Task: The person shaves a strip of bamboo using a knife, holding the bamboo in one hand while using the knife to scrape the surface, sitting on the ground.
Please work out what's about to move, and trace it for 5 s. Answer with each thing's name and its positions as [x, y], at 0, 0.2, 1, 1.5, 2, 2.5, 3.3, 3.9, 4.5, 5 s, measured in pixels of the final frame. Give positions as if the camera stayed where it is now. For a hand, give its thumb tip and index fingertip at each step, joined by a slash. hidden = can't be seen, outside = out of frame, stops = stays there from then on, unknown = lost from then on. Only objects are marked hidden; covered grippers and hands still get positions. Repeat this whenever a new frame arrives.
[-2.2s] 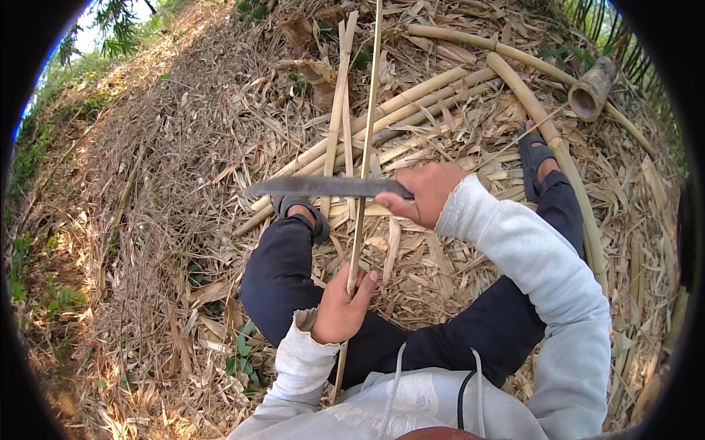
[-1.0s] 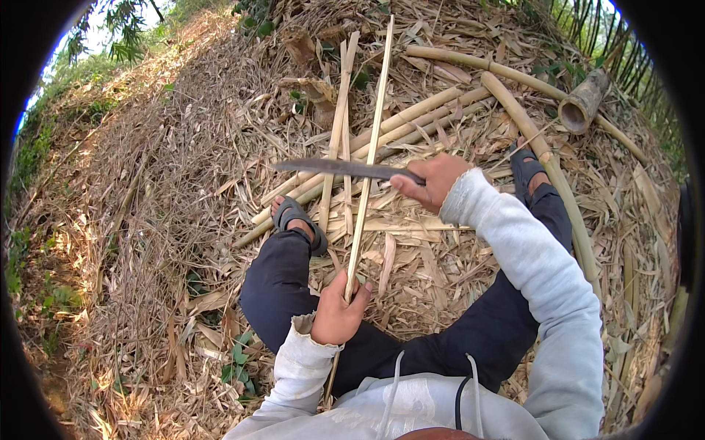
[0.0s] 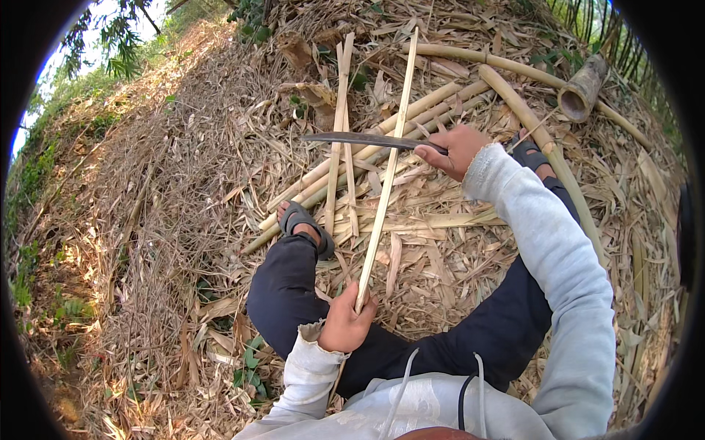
large knife with wooden handle: [399, 143] [438, 94] [469, 80] [459, 95] [433, 108] [409, 132] [420, 128] [417, 151] [389, 186] [393, 176]
split bamboo strip with forked end: [382, 207] [398, 207] [405, 217] [414, 212] [398, 203] [387, 198] [307, 166] [294, 169] [281, 152] [265, 136]
left hand: [374, 299]/[367, 300] [379, 308]/[368, 312] [376, 334]/[364, 337] [402, 311]/[380, 308] [375, 280]/[393, 290] [378, 248]/[391, 248] [297, 136]/[335, 151] [267, 137]/[287, 139] [242, 128]/[282, 124] [232, 135]/[278, 126]
right hand: [419, 146]/[440, 147] [450, 111]/[465, 122] [469, 93]/[480, 111] [437, 111]/[455, 134] [419, 120]/[435, 147] [382, 159]/[400, 172] [393, 148]/[400, 156] [390, 168]/[400, 178] [364, 229]/[371, 220] [372, 228]/[380, 212]

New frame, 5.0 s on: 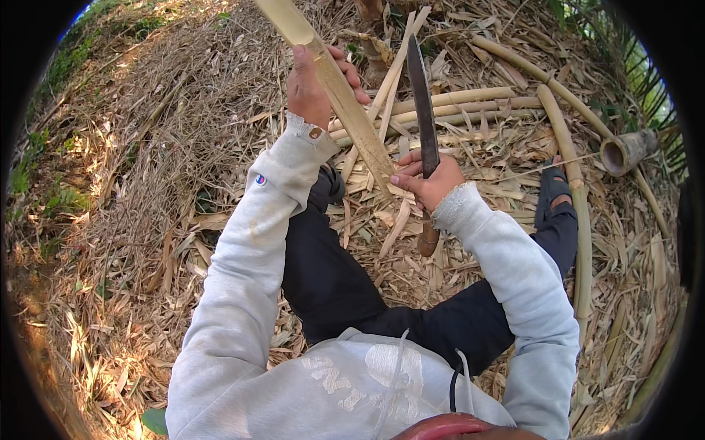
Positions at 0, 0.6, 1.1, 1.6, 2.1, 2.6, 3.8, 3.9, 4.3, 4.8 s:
large knife with wooden handle: [428, 141] [478, 110] [481, 87] [406, 177] [415, 141] [410, 139] [418, 144] [416, 148] [435, 155] [462, 124]
split bamboo strip with forked end: [322, 60] [284, 55] [319, 245] [366, 262] [370, 185] [398, 152] [402, 160] [400, 160] [397, 174] [384, 165]
left hand: [293, 47]/[337, 56] [299, 53]/[331, 64] [348, 305]/[349, 278] [377, 263]/[369, 252] [400, 149]/[403, 158] [425, 129]/[412, 152] [416, 149]/[415, 166] [412, 151]/[409, 169] [407, 173]/[409, 180] [393, 172]/[392, 194]
right hand: [392, 180]/[404, 169] [432, 132]/[448, 127] [456, 134]/[470, 129] [443, 178]/[432, 167] [443, 160]/[444, 123] [421, 152]/[453, 138] [430, 159]/[465, 143] [430, 164]/[464, 143] [446, 172]/[480, 143] [466, 144]/[499, 146]

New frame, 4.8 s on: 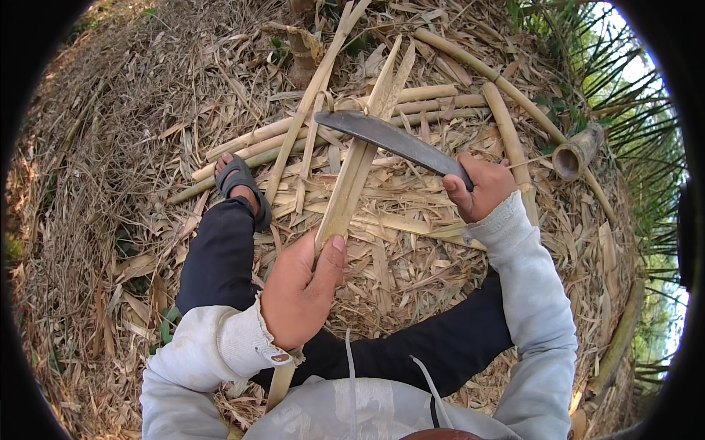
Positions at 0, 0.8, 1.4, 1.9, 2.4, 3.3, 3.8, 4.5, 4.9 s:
large knife with wooden handle: [424, 155] [468, 106] [366, 258] [420, 123] [476, 149] [516, 144] [472, 159] [361, 212] [377, 186]
split bamboo strip with forked end: [333, 229] [356, 248] [352, 234] [364, 273] [345, 259] [387, 256] [372, 238] [346, 236] [347, 227]
left hand: [346, 241]/[345, 265] [357, 263]/[362, 282] [350, 260]/[363, 268] [374, 289]/[362, 313] [380, 284]/[363, 285] [388, 278]/[374, 304] [348, 241]/[369, 282] [336, 237]/[359, 271] [336, 251]/[345, 267]
right hand: [433, 187]/[465, 180] [480, 132]/[487, 165] [375, 284]/[418, 237] [451, 161]/[461, 186] [464, 135]/[423, 173] [502, 125]/[475, 143] [440, 146]/[423, 156] [376, 244]/[407, 221] [389, 216]/[426, 207]

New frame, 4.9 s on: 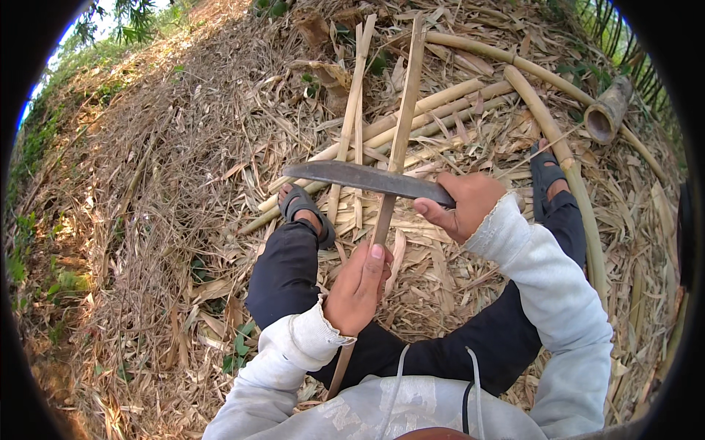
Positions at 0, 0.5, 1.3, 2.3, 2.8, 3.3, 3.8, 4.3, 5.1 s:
large knife with wooden handle: [402, 186] [392, 230] [382, 235] [390, 236] [393, 219] [399, 195] [390, 233] [390, 216] [407, 186]
split bamboo strip with forked end: [382, 225] [386, 246] [377, 220] [388, 220] [382, 238] [380, 233] stops
left hand: [373, 247]/[388, 262] [392, 263]/[389, 259] [356, 234]/[379, 261] [382, 255]/[399, 262] [378, 258]/[392, 275] [379, 253]/[390, 267] [375, 259]/[388, 273] stops
right hand: [415, 210]/[453, 197] [399, 250]/[440, 224] [395, 256]/[429, 224] [403, 251]/[440, 221] [402, 237]/[442, 218] [406, 214]/[450, 197] [400, 243]/[440, 224] [397, 236]/[440, 220] [412, 208]/[451, 193]

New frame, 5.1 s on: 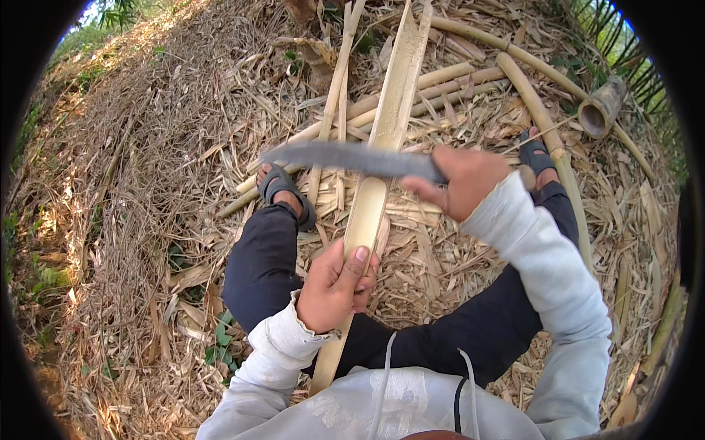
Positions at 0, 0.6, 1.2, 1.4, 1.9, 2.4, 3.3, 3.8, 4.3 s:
large knife with wooden handle: [402, 165] [368, 215] [376, 210] [419, 135] [395, 182] [458, 79] [515, 100] [487, 100] [413, 133]
split bamboo strip with forked end: [366, 214] [373, 195] [369, 214] [372, 216] [365, 219] [372, 235] [398, 208] [401, 216] [386, 220]
left hand: [366, 244]/[374, 258] [360, 240]/[380, 257] [361, 247]/[373, 271] [363, 251]/[373, 274] [362, 245]/[370, 266] [363, 269]/[368, 289] [392, 251]/[391, 275] [403, 250]/[407, 276] [381, 228]/[394, 260]
right hand: [407, 189]/[448, 174] [383, 238]/[424, 204] [400, 207]/[444, 187] [429, 157]/[469, 155] [406, 200]/[443, 172] [455, 97]/[477, 119] [514, 70]/[480, 101] [452, 94]/[439, 125] [431, 160]/[441, 159]

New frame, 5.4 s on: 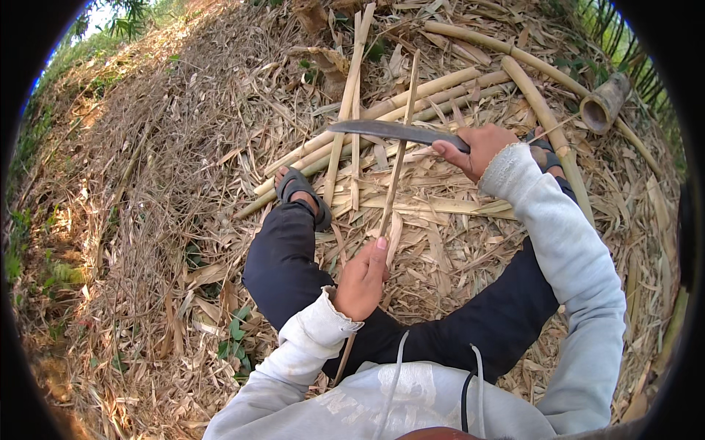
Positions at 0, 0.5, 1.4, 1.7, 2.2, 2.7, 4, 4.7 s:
large knife with wooden handle: [424, 135] [412, 165] [469, 120] [408, 155] [378, 254] [393, 221] [454, 118] [381, 199]
split bamboo strip with forked end: [384, 225] [387, 231] [399, 240] [386, 237] [380, 232] [372, 247] [388, 247] [375, 218]
left hand: [378, 241]/[382, 267] [383, 251]/[386, 280] [385, 235]/[413, 262] [378, 227]/[400, 231] [362, 209]/[394, 241] [348, 225]/[373, 212] [368, 225]/[400, 254] [364, 232]/[384, 239]
right hand: [433, 146]/[469, 154] [420, 166]/[457, 167] [434, 120]/[454, 154] [408, 181]/[424, 188] [387, 280]/[416, 228] [403, 246]/[432, 193] [417, 132]/[445, 148] [390, 214]/[407, 213]

